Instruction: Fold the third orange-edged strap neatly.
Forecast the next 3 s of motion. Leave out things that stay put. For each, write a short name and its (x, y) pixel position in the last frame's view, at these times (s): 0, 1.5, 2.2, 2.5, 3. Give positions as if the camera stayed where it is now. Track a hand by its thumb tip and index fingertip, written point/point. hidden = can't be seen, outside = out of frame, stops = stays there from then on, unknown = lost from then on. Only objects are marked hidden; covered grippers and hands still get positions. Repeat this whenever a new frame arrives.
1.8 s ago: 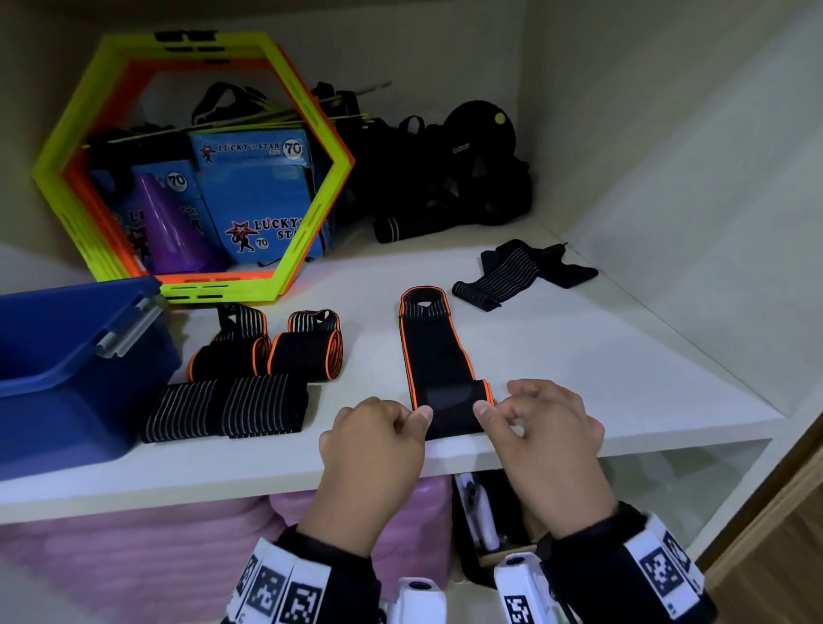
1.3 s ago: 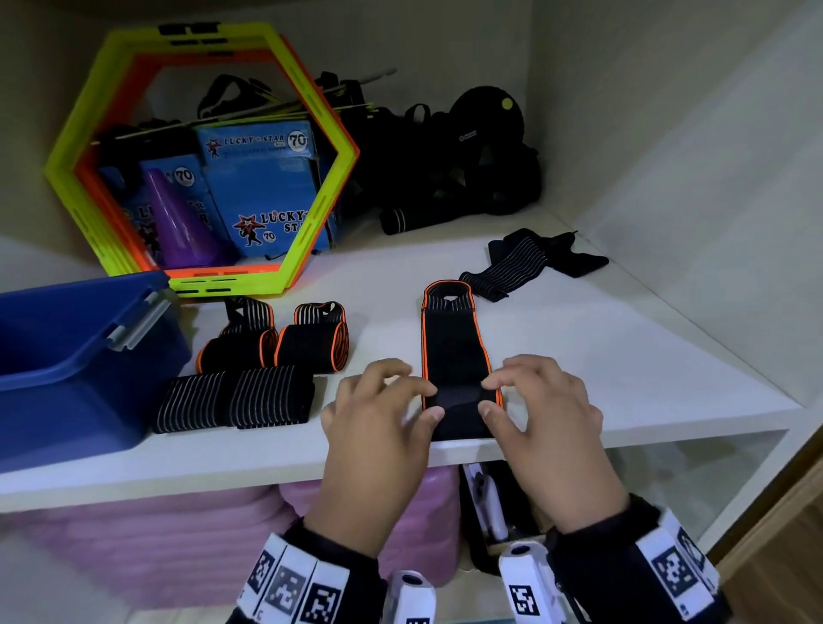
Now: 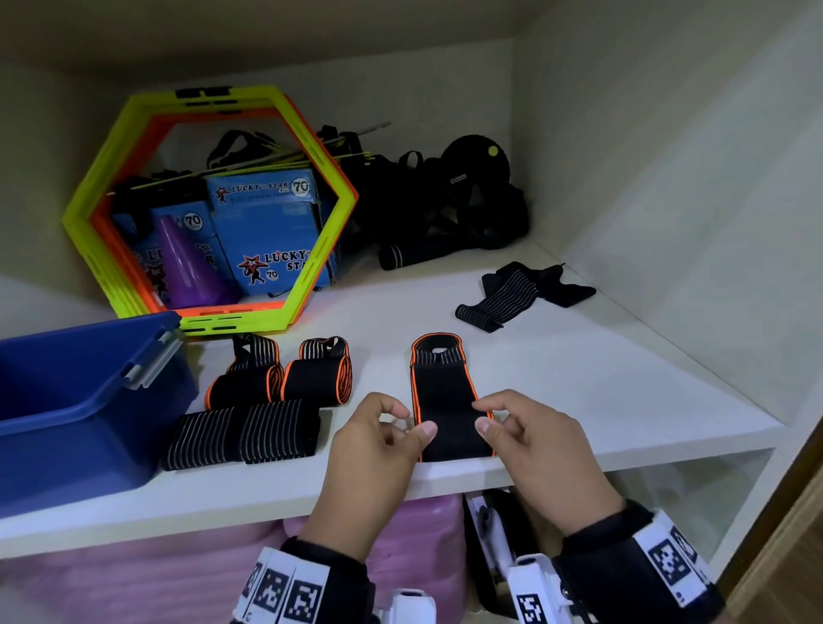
left hand: (429, 421)/(410, 419) (411, 415)/(405, 410) (427, 405)/(434, 377) (454, 431)/(452, 355) (444, 436)/(444, 371)
right hand: (480, 420)/(474, 409) (475, 408)/(494, 438) (482, 395)/(467, 380) (477, 427)/(451, 376) (453, 430)/(435, 385)

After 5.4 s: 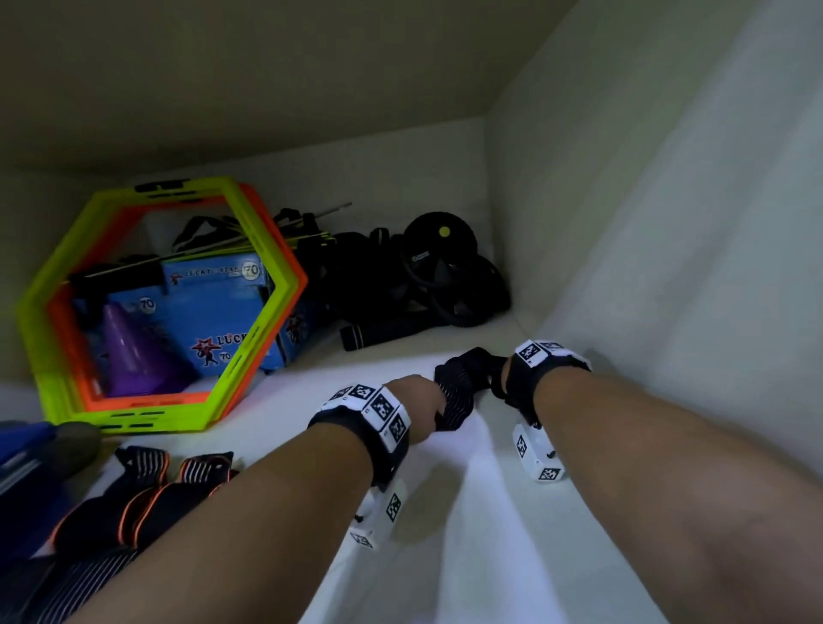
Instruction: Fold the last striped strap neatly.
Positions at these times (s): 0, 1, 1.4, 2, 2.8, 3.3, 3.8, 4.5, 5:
black striped strap: (463, 382) (400, 404) (380, 430) (373, 433) (374, 442) (381, 439) (369, 444) (351, 448) (355, 421)
left hand: (423, 423)/(431, 423) (352, 332)/(349, 339) (339, 351)/(343, 340) (342, 372)/(346, 378) (319, 347)/(327, 333) (328, 329)/(336, 338) (331, 313)/(357, 322) (331, 321)/(342, 306) (330, 374)/(316, 335)
right hand: (522, 423)/(534, 394) (443, 340)/(427, 325) (408, 423)/(410, 345) (439, 376)/(421, 365) (384, 389)/(361, 373) (384, 384)/(385, 358) (375, 382)/(367, 363) (330, 396)/(338, 375) (352, 357)/(350, 316)

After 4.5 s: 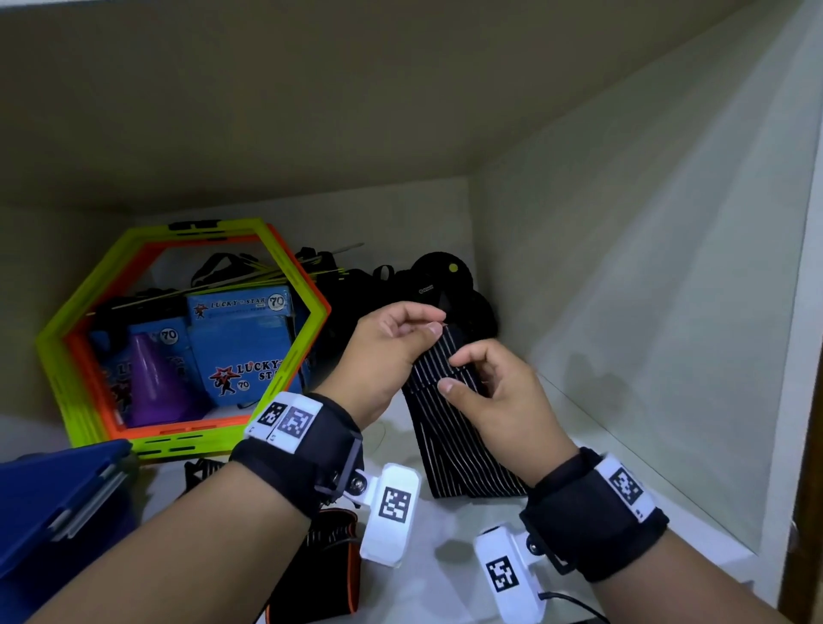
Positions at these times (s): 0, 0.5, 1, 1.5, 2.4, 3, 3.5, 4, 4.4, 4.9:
black striped strap: (453, 422) (461, 398) (441, 360) (431, 337) (460, 475) (485, 475) (489, 482) (488, 492) (476, 499) (487, 507)
left hand: (435, 328)/(442, 317) (448, 362)/(443, 333) (408, 255)/(412, 220) (385, 208)/(386, 168) (415, 335)/(416, 325) (428, 348)/(432, 348) (488, 479)/(488, 484) (524, 616)/(491, 549) outside/(490, 563) (487, 579)/(485, 568)
right hand: (444, 380)/(452, 364) (458, 351)/(461, 321) (463, 337)/(474, 324) (443, 333)/(456, 304) (484, 547)/(490, 516) (519, 521)/(533, 512) (525, 538)/(530, 525) (570, 577)/(519, 554) outside/(518, 568) (536, 571)/(563, 589)

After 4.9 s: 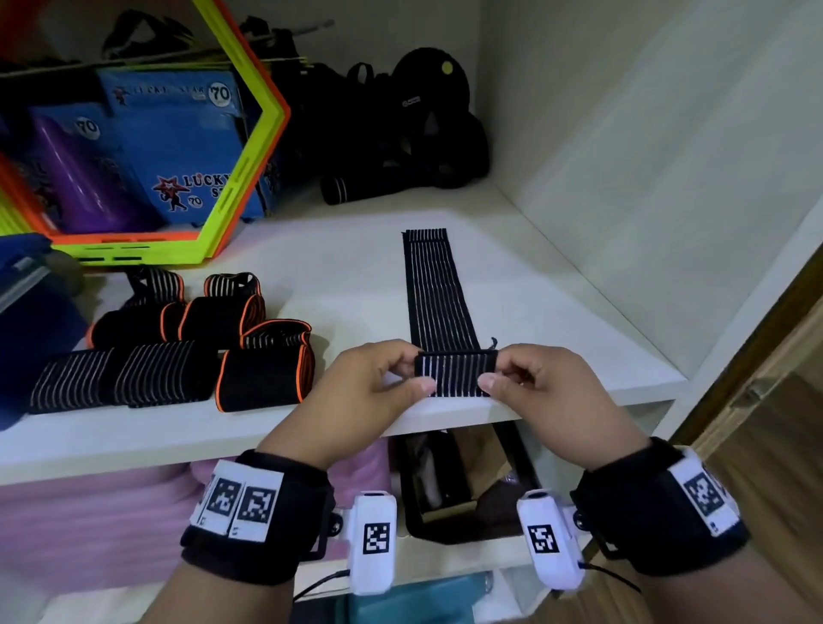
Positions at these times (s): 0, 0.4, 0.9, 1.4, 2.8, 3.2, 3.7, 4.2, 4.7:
black striped strap: (442, 324) (445, 320) (446, 315) (443, 317) (437, 309) (441, 323) (447, 325) (456, 333) (458, 341)
left hand: (433, 384)/(432, 375) (424, 357)/(419, 343) (436, 368)/(427, 367) (426, 369)/(423, 345) (409, 358)/(404, 329) (411, 357)/(410, 348) (446, 388)/(428, 358) (446, 380)/(436, 348) (433, 363)/(430, 350)
right hand: (482, 381)/(503, 395) (476, 364)/(487, 366) (474, 365)/(466, 364) (487, 365)/(480, 343) (474, 345)/(507, 377) (470, 343)/(511, 376) (457, 390)/(460, 354) (490, 374)/(488, 348) (492, 365)/(491, 342)

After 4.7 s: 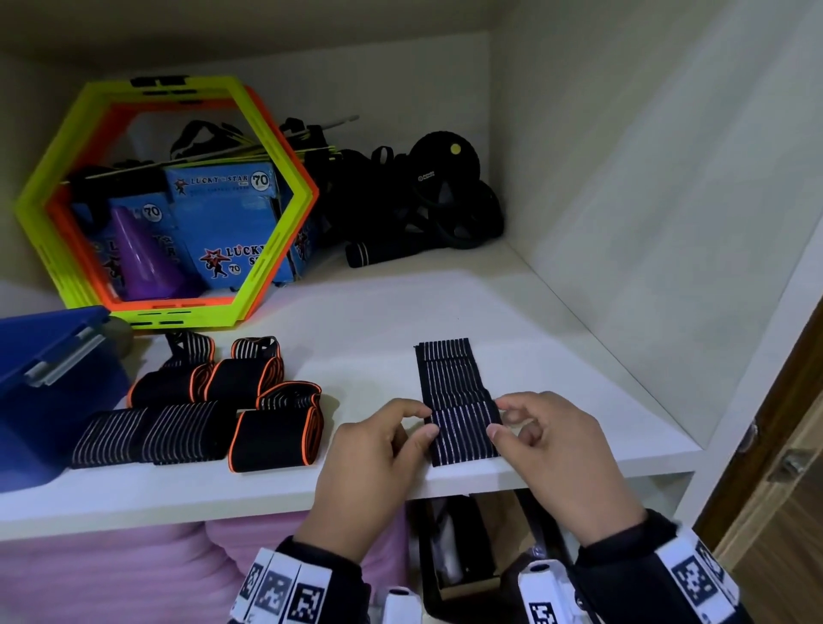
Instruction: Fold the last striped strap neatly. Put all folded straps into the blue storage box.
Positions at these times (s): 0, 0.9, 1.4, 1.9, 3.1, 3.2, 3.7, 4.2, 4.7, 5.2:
black striped strap: (457, 405) (452, 417) (449, 421) (449, 419) (458, 412) (455, 411) (386, 395) (317, 370) hidden hidden
blue storage box: (51, 392) (51, 392) (51, 392) (51, 392) (51, 392) (51, 392) (51, 392) (51, 392) (51, 392) outside
left hand: (433, 428)/(431, 414) (425, 424)/(408, 390) (421, 423)/(426, 415) (438, 471)/(428, 408) (425, 413)/(423, 396) (426, 412)/(423, 391) (196, 433)/(209, 405) (158, 464)/(175, 434) outside outside
right hand: (491, 430)/(490, 407) (478, 426)/(502, 461) (469, 430)/(481, 421) (465, 451)/(464, 408) (482, 413)/(479, 377) (480, 411)/(463, 379) (401, 388)/(412, 370) (325, 366)/(335, 346) (118, 407)/(127, 387) (103, 440)/(121, 407)

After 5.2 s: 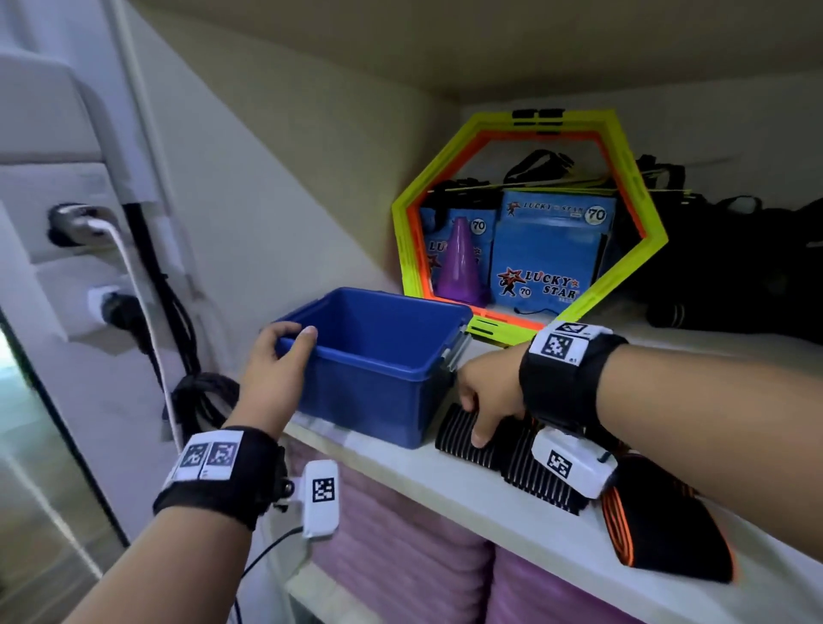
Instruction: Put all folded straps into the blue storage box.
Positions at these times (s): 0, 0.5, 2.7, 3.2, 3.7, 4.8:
black striped strap: (468, 437) (467, 440) hidden hidden (360, 373) (360, 373)
black striped strap: (540, 473) (540, 473) hidden hidden hidden (564, 462)
blue storage box: (373, 363) (376, 360) hidden hidden (372, 364) (358, 340)
right hand: (473, 438)/(475, 407) (468, 454)/(472, 414) unknown

